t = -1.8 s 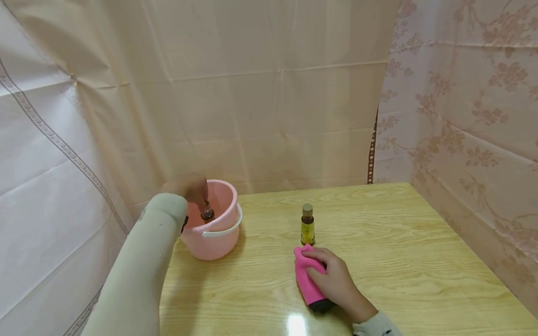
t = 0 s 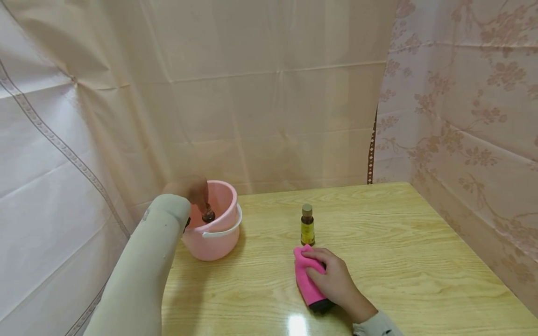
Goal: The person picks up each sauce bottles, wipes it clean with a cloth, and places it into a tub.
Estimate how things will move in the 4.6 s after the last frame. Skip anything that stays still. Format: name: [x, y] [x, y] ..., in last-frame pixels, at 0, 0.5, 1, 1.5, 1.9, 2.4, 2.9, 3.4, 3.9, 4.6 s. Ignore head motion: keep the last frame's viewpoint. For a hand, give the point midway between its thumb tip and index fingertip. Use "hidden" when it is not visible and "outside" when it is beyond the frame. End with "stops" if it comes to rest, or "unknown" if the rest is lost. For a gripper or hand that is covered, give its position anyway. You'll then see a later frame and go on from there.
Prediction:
sauce bottle with yellow label: [308, 227] [308, 227] [308, 227] [308, 227] [308, 227] [308, 227] [308, 227] [307, 228] [304, 231] [302, 242]
pink cloth with black edge: [309, 278] [309, 278] [314, 276] [324, 270] [333, 264] [336, 259] stops
left hand: [208, 210] [208, 208] [216, 188] [243, 185] [274, 195] [303, 210] [313, 213] [312, 211] [309, 215] [306, 221]
right hand: [304, 260] [304, 259] [309, 257] [322, 250] [332, 243] [337, 239] stops

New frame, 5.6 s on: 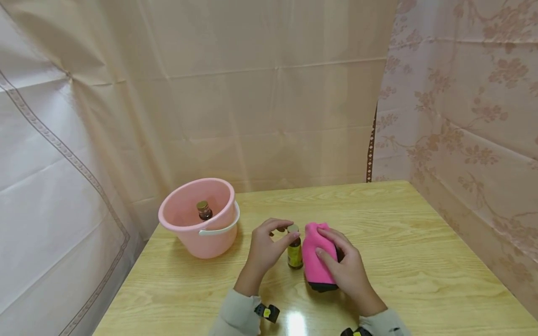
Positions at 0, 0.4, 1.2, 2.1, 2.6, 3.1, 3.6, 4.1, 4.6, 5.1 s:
pink cloth with black edge: [318, 258] [313, 258] [310, 263] [313, 273] [313, 275] [312, 275] [311, 269] [310, 264] [310, 266] [311, 270]
right hand: [317, 238] [314, 240] [308, 245] [307, 253] [307, 255] [307, 255] [307, 250] [309, 247] [307, 249] [307, 252]

